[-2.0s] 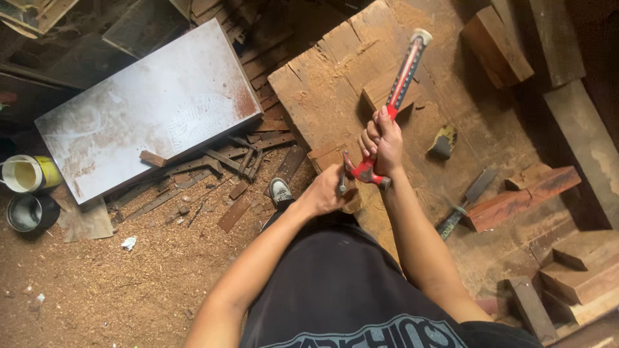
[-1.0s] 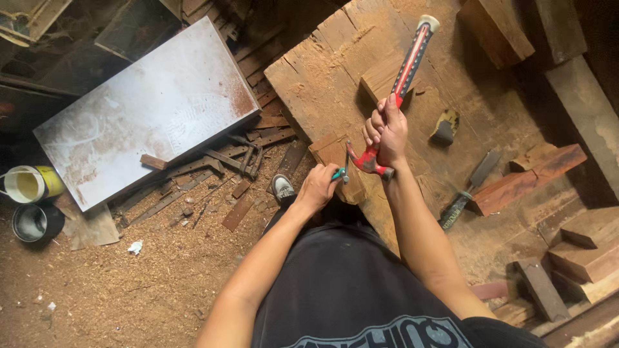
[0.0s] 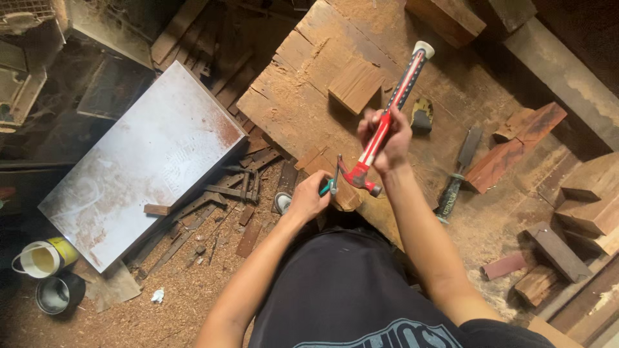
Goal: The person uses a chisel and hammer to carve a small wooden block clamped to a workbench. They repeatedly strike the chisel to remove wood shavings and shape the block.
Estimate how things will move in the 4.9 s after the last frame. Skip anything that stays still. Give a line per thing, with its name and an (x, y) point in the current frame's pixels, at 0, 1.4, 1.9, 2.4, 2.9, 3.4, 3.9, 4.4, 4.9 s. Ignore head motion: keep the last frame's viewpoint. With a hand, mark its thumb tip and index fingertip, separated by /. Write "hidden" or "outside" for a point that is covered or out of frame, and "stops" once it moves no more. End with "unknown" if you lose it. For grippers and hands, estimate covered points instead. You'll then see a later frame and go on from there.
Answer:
red claw hammer with stars-and-stripes handle: (386, 121) (399, 142) (408, 155) (407, 151) (407, 152) (406, 154) (406, 153) (406, 152) (414, 172)
left hand: (331, 189)/(330, 176) (330, 189)/(329, 179) (335, 188)/(330, 179) (336, 189)/(329, 181) (334, 186)/(326, 178) (337, 189)/(329, 182) (335, 193)/(324, 190) stops
right hand: (393, 105)/(380, 120) (432, 96)/(417, 118) (447, 117)/(429, 137) (445, 115)/(427, 134) (446, 117)/(428, 135) (446, 117)/(428, 134) (443, 114)/(425, 133) (445, 120)/(427, 136) (456, 142)/(436, 157)

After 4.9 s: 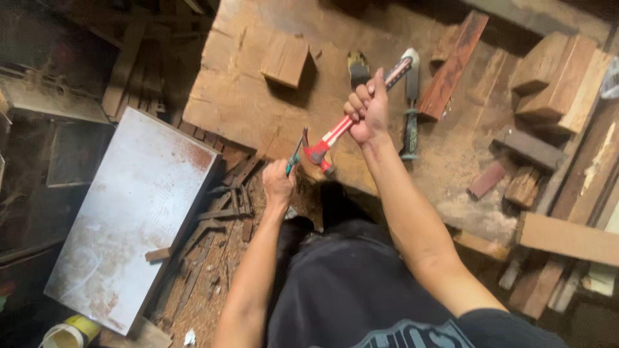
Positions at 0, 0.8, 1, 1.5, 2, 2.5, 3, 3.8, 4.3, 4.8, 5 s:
red claw hammer with stars-and-stripes handle: (358, 113) (367, 130) (366, 127) (353, 119) (347, 111) (348, 109) (332, 106) (343, 92) (373, 100) (371, 112) (373, 123)
left hand: (297, 163)/(289, 167) (296, 161)/(288, 164) (294, 165)/(288, 166) (294, 169)/(287, 169) (296, 166)/(285, 148) (294, 152)/(295, 157) (296, 152)/(296, 157) (297, 150)/(297, 157) (297, 148)/(297, 158) (303, 157)/(294, 126) (302, 150)/(308, 126)
right hand: (383, 69)/(372, 90) (402, 99)/(389, 119) (398, 95)/(387, 116) (377, 77)/(368, 100) (367, 66)/(359, 90) (370, 65)/(362, 91) (332, 75)/(330, 93) (328, 84)/(332, 101) (360, 89)/(359, 104) (358, 103)/(359, 118) (357, 113)/(359, 129)

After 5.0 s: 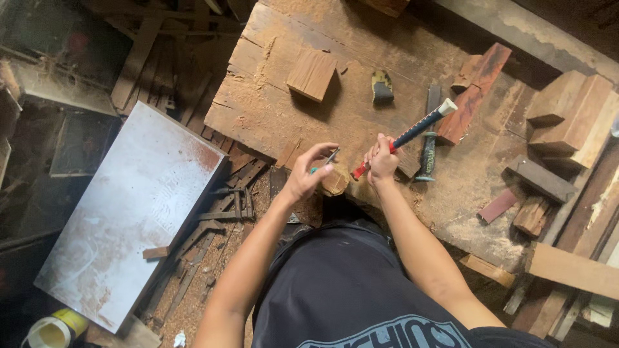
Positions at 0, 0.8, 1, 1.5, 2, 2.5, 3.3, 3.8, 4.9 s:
red claw hammer with stars-and-stripes handle: (396, 145) (369, 188) (354, 192) (355, 193) (396, 193) (435, 174) (405, 147) (368, 120) (370, 111)
chisel with black handle and blue cap: (429, 135) (429, 135) (429, 135) (429, 135) (429, 135) (429, 135) (352, 146) (258, 97) (271, 111)
teal C-clamp with metal screw bar: (316, 169) (308, 181) stops
left hand: (331, 169)/(337, 145) (289, 169)/(274, 159) (294, 174)/(275, 159) (292, 181)/(273, 159) (333, 166)/(329, 147) (421, 179)/(420, 163) (355, 144)/(352, 140) (262, 88)/(262, 79) (255, 82)/(264, 91)
right hand: (381, 134)/(381, 149) (359, 182)/(355, 182) (344, 188)/(349, 187) (344, 190)/(348, 187) (384, 188)/(386, 184) (418, 172)/(424, 177) (375, 153)/(383, 140) (371, 114)/(354, 126) (370, 104)/(361, 114)

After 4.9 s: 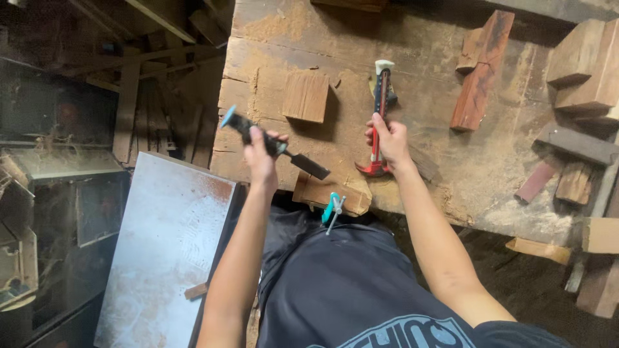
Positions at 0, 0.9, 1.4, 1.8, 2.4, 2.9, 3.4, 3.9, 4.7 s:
red claw hammer with stars-and-stripes handle: (378, 121) (436, 217) (400, 230) (403, 233) (402, 251) (404, 251) (470, 284) (472, 272) (478, 266)
chisel with black handle and blue cap: (276, 147) (388, 147) (413, 171) (413, 177) (420, 182) (416, 191) (413, 197) (410, 197) (408, 194)
left hand: (252, 127)/(264, 131) (417, 145)/(414, 137) (447, 177)/(450, 169) (445, 187)/(451, 178) (449, 195)/(451, 186) (444, 212)/(448, 206) (428, 219)/(443, 211) (425, 215)/(437, 206) (423, 212)/(438, 203)
right hand: (376, 114)/(369, 125) (454, 249)/(467, 242) (394, 241)/(391, 249) (395, 243)/(396, 247) (391, 256)/(387, 259) (396, 255)/(392, 259) (446, 281)/(446, 288) (457, 277)/(461, 284) (456, 266)/(460, 272)

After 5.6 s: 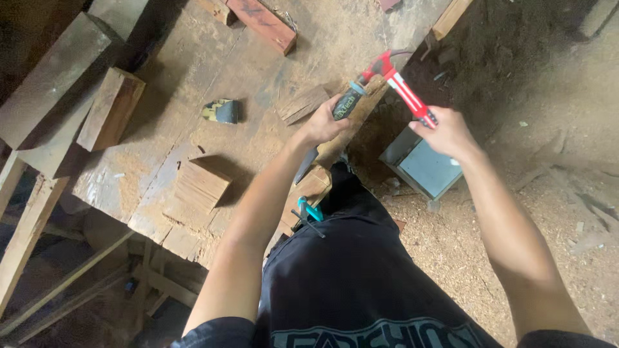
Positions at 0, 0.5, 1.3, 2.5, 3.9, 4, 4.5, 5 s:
red claw hammer with stars-and-stripes handle: (415, 104) (435, 90) (440, 92) (413, 106) (423, 97) (429, 93) (422, 94) (424, 81)
right hand: (417, 121)/(423, 120) (417, 111)/(426, 107) (422, 114)/(430, 112) (414, 121)/(421, 120) (423, 112)/(431, 116) (421, 112)/(433, 118) (425, 111)/(434, 109) (416, 107)/(425, 107)

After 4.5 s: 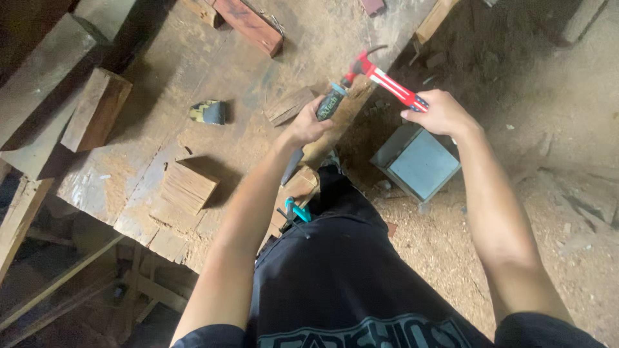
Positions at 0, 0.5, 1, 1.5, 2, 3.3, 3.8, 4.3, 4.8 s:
red claw hammer with stars-and-stripes handle: (404, 96) (405, 83) (397, 96) (395, 101) (400, 98) (405, 90) (406, 92) (408, 97) (404, 100)
chisel with black handle and blue cap: (314, 128) (315, 129) (300, 111) (310, 128) (317, 123) (313, 131) (320, 128) stops
left hand: (333, 125)/(334, 104) (330, 125)/(331, 104) (323, 104)/(320, 82) (331, 122)/(329, 101) (334, 119)/(334, 98) (333, 131)/(335, 105) (335, 126)/(341, 99) (330, 124)/(331, 98) (333, 123)/(337, 95)
right hand: (407, 112)/(416, 110) (398, 108)/(407, 108) (389, 117)/(400, 121) (388, 120)/(399, 124) (388, 117)/(400, 121) (398, 112)/(409, 115) (395, 116)/(407, 119) (397, 117)/(409, 121) (395, 121)/(409, 126)

